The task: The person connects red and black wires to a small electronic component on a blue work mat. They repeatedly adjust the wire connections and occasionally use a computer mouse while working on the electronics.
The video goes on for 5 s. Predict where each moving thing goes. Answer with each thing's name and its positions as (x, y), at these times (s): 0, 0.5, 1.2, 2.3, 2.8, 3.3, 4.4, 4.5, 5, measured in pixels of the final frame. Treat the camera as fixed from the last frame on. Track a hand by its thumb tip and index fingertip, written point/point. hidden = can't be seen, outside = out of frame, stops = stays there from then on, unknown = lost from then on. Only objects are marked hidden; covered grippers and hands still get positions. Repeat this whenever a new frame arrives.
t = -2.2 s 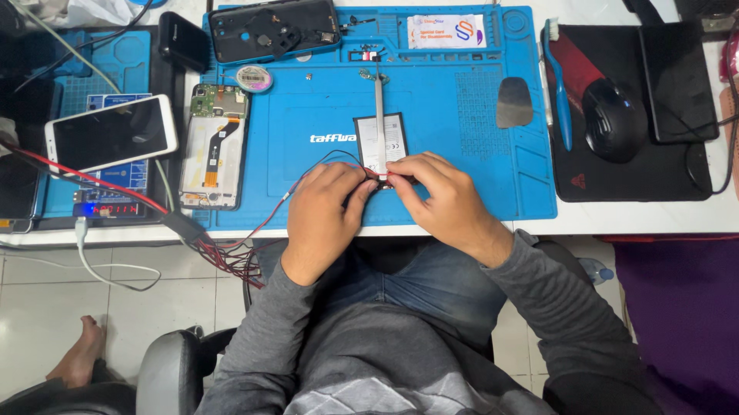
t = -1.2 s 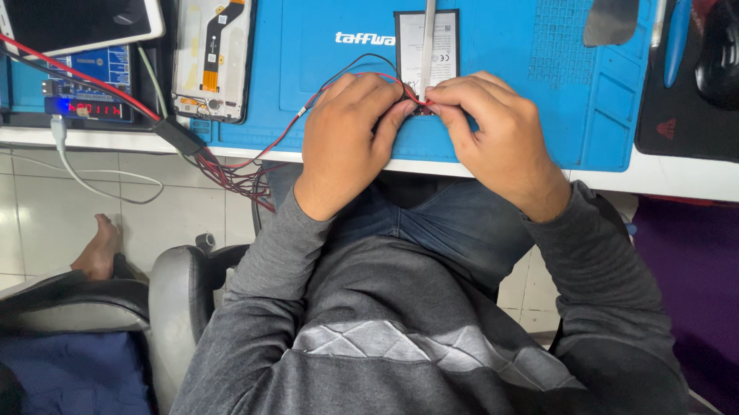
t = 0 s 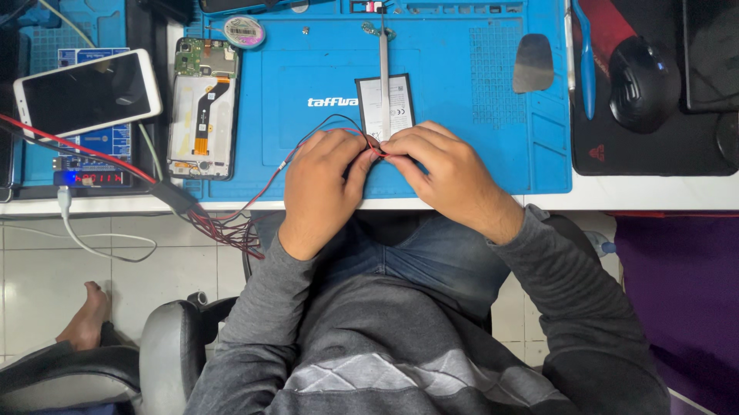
red test lead with clip: (380, 151) (378, 147) (380, 149) (421, 122) stops
right hand: (388, 161)/(389, 148) (389, 156)/(390, 143) (388, 153)/(389, 145) (624, 110)/(646, 84) (636, 124)/(648, 92) (630, 123)/(650, 86) (616, 110)/(644, 84) (616, 109)/(643, 82) (611, 107)/(644, 75)

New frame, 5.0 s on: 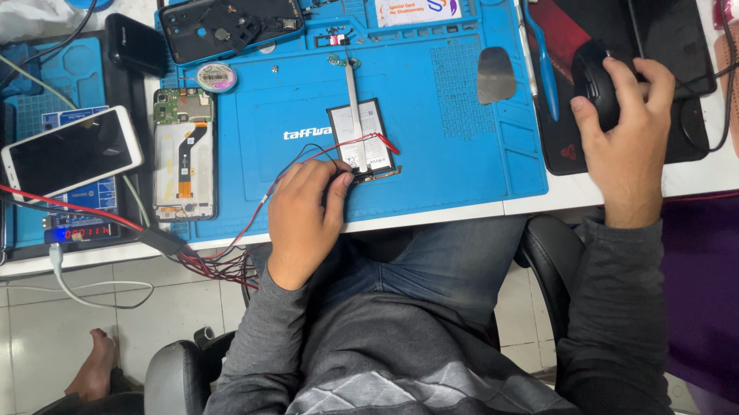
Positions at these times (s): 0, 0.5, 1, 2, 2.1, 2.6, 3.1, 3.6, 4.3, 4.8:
red test lead with clip: (389, 144) (389, 144) (389, 144) (389, 144) (389, 144) (389, 144) (381, 139) (357, 166) stops
right hand: (579, 105)/(606, 72) (583, 103)/(607, 74) (587, 105)/(608, 74) (586, 107)/(603, 77) (586, 107)/(605, 78) (588, 108)/(608, 80) (384, 149)/(389, 127) (371, 165)/(368, 154) (372, 166)/(368, 162) (370, 174)/(365, 164)

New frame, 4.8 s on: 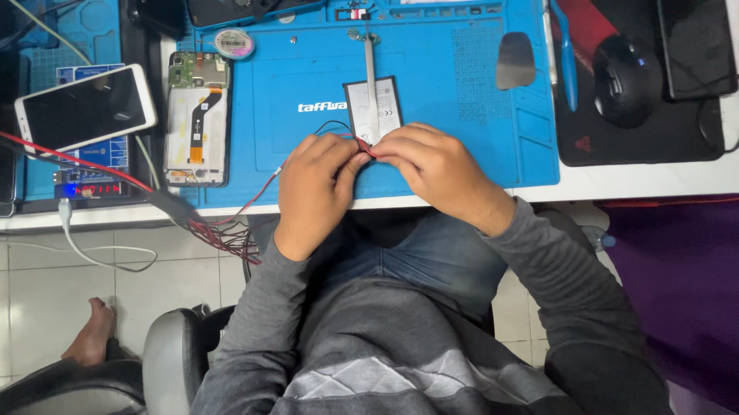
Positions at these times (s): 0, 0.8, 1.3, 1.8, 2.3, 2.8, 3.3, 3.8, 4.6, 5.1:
right hand: (382, 158)/(377, 148) (381, 166)/(379, 154) (381, 164)/(379, 152) (381, 161)/(380, 147) (382, 160)/(378, 145) (391, 142)/(392, 127) (385, 148)/(384, 140) (384, 158)/(382, 146) stops

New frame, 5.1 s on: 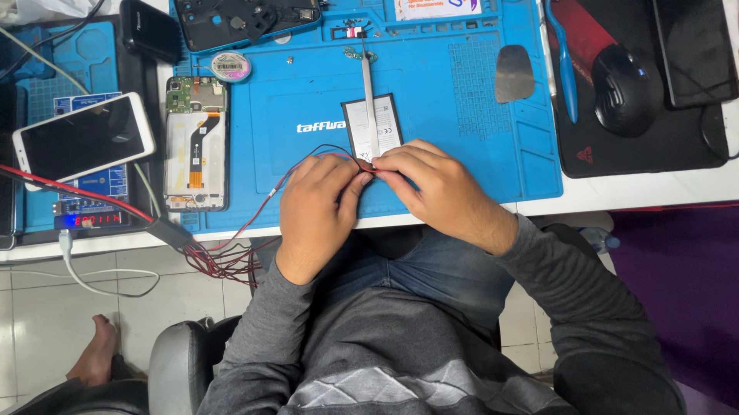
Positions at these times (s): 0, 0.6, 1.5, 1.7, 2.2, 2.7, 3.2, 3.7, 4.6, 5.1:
right hand: (381, 177)/(380, 164) (389, 161)/(389, 150) (382, 169)/(382, 158) stops

